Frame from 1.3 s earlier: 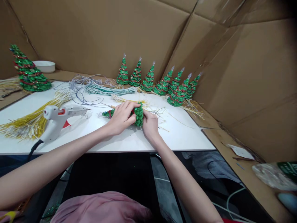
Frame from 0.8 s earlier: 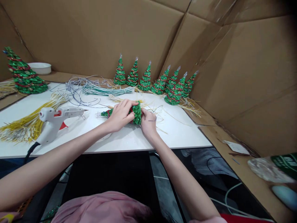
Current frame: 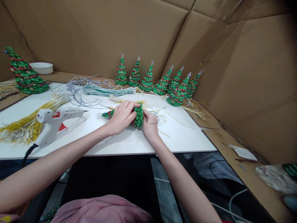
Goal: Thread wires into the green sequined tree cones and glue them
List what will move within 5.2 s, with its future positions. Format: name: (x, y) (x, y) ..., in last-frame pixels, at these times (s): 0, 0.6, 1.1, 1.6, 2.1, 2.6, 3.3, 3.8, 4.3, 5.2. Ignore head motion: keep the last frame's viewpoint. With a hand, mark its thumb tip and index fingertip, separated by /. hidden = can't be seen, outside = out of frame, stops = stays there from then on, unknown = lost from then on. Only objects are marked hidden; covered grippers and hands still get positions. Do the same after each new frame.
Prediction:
green sequined tree cone: (133, 115) (133, 116) (133, 115) (132, 115) (132, 115) (132, 115) (132, 115) (132, 116) (130, 115) (129, 111)
bunch of thin lead wires: (159, 116) (158, 117) (159, 117) (150, 120) (149, 118) (150, 117) (151, 117) (153, 119) (148, 115) (148, 115)
left hand: (135, 112)/(140, 108) (134, 114)/(140, 108) (136, 120)/(140, 108) (143, 122)/(140, 107) (144, 122)/(140, 107) (143, 123)/(140, 108) (143, 123)/(140, 107) (143, 123)/(140, 108) (137, 120)/(140, 103) (126, 126)/(134, 123)
right hand: (144, 116)/(142, 119) (144, 115)/(142, 119) (144, 116)/(142, 119) (153, 115)/(154, 124) (159, 104)/(163, 113) (151, 102)/(149, 116) (163, 107)/(162, 118) (157, 122)/(162, 129) (150, 116)/(148, 105) (136, 125)/(133, 105)

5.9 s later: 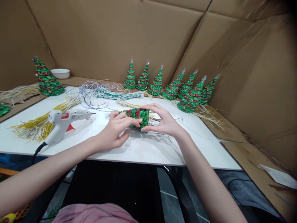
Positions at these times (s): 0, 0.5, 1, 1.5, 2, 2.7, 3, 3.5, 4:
left hand: (127, 130)/(138, 128) (129, 128)/(139, 123) (132, 128)/(139, 120) (129, 131)/(138, 122) (127, 131)/(136, 122) (127, 132)/(136, 121) (126, 130)/(133, 120) (121, 131)/(129, 126) (107, 139)/(116, 136)
right hand: (142, 131)/(139, 109) (142, 130)/(140, 109) (142, 130)/(140, 109) (141, 131)/(140, 109) (141, 131)/(140, 109) (142, 130)/(141, 108) (141, 130)/(140, 108) (143, 123)/(140, 109) (140, 117)/(139, 110)

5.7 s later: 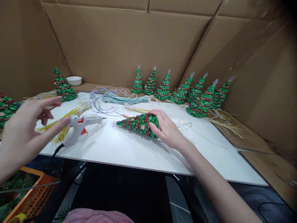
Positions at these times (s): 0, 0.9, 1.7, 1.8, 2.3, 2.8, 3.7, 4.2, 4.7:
green sequined tree cone: (140, 125) (143, 119) (146, 117) (147, 118) (150, 118) (151, 117) stops
wooden-handled awl: (126, 116) (131, 117) (149, 107) (148, 109) (149, 116) stops
right hand: (149, 123)/(148, 114) (152, 124)/(149, 110) (153, 127)/(150, 109) (153, 128)/(151, 109) stops

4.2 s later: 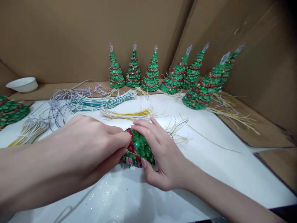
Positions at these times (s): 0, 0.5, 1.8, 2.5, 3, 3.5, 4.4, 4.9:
green sequined tree cone: (133, 151) (133, 150) (132, 150) (130, 151) (129, 151) (124, 154) stops
wooden-handled awl: (129, 151) (128, 150) (121, 149) (121, 143) (118, 147) (116, 177) (101, 157) (94, 147)
left hand: (121, 146)/(112, 157) (122, 145)/(112, 155) (128, 152)/(117, 160) (130, 144)/(116, 155) (124, 146)/(113, 158) (128, 182)/(109, 195) unknown
right hand: (143, 163)/(131, 130) (142, 164)/(131, 131) (142, 164)/(131, 133) (142, 164)/(130, 131) (137, 168)/(133, 126) (156, 191)/(158, 200) (184, 128)/(184, 131) (181, 99)/(177, 102)

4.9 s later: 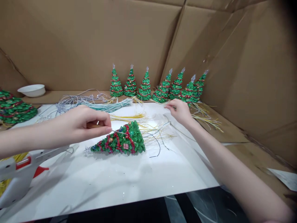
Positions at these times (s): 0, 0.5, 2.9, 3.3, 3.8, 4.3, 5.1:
green sequined tree cone: (122, 141) (122, 141) (126, 145) (124, 142) (125, 142) (124, 143) (123, 140)
wooden-handled awl: (104, 128) (126, 132) hidden hidden hidden hidden (124, 114)
left hand: (111, 131)/(100, 137) (117, 124)/(116, 134) (139, 124)/(126, 133) (140, 132)/(128, 135) (139, 133)/(127, 137) (138, 134)/(129, 138) (144, 122)/(129, 125)
right hand: (167, 105)/(165, 108) (164, 98)/(159, 100) (132, 151)/(127, 126) (131, 151)/(127, 126) (132, 151)/(125, 126) (131, 153)/(128, 129) (150, 134)/(150, 141)

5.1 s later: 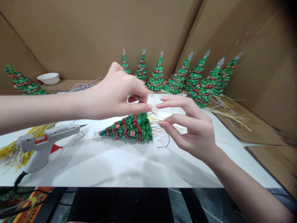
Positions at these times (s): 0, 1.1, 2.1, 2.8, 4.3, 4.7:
green sequined tree cone: (130, 128) (130, 128) (133, 126) (133, 126) (132, 131) (135, 133)
wooden-handled awl: (132, 99) (105, 113) (122, 127) (123, 127) hidden hidden
left hand: (155, 108)/(137, 112) (124, 123)/(110, 124) (128, 143)/(134, 111) (127, 139)/(134, 114) (125, 119)/(123, 124) (127, 121)/(124, 129)
right hand: (160, 123)/(160, 130) (170, 92)/(163, 87) (139, 131)/(134, 107) (139, 131)/(135, 104) (142, 125)/(133, 109) (141, 126)/(132, 109)

